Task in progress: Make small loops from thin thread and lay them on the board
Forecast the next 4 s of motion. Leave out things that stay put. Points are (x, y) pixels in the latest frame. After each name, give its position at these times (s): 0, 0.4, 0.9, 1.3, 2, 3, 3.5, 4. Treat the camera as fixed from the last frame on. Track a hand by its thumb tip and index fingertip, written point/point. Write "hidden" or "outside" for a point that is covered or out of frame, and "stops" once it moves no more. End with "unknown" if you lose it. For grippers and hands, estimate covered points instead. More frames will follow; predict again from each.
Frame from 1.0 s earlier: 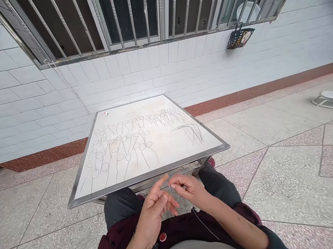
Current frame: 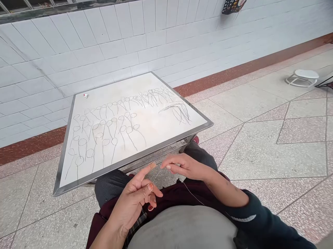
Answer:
thin wire-like thread: (161, 167) (157, 178) (157, 186) (158, 162) (154, 170) (150, 166) (148, 162) (153, 157)
left hand: (154, 184)/(154, 165) (156, 180)/(156, 163) (157, 188)/(158, 169) (149, 174)/(147, 158) (151, 168)/(151, 150) (141, 163)/(141, 147) (133, 158)/(132, 146) (139, 153)/(136, 141)
right hand: (168, 168)/(161, 170) (165, 175)/(157, 178) (165, 179)/(158, 186) (163, 167)/(161, 164) (158, 172)/(155, 172) (160, 169)/(154, 166) (162, 167)/(156, 164) (166, 161)/(160, 160)

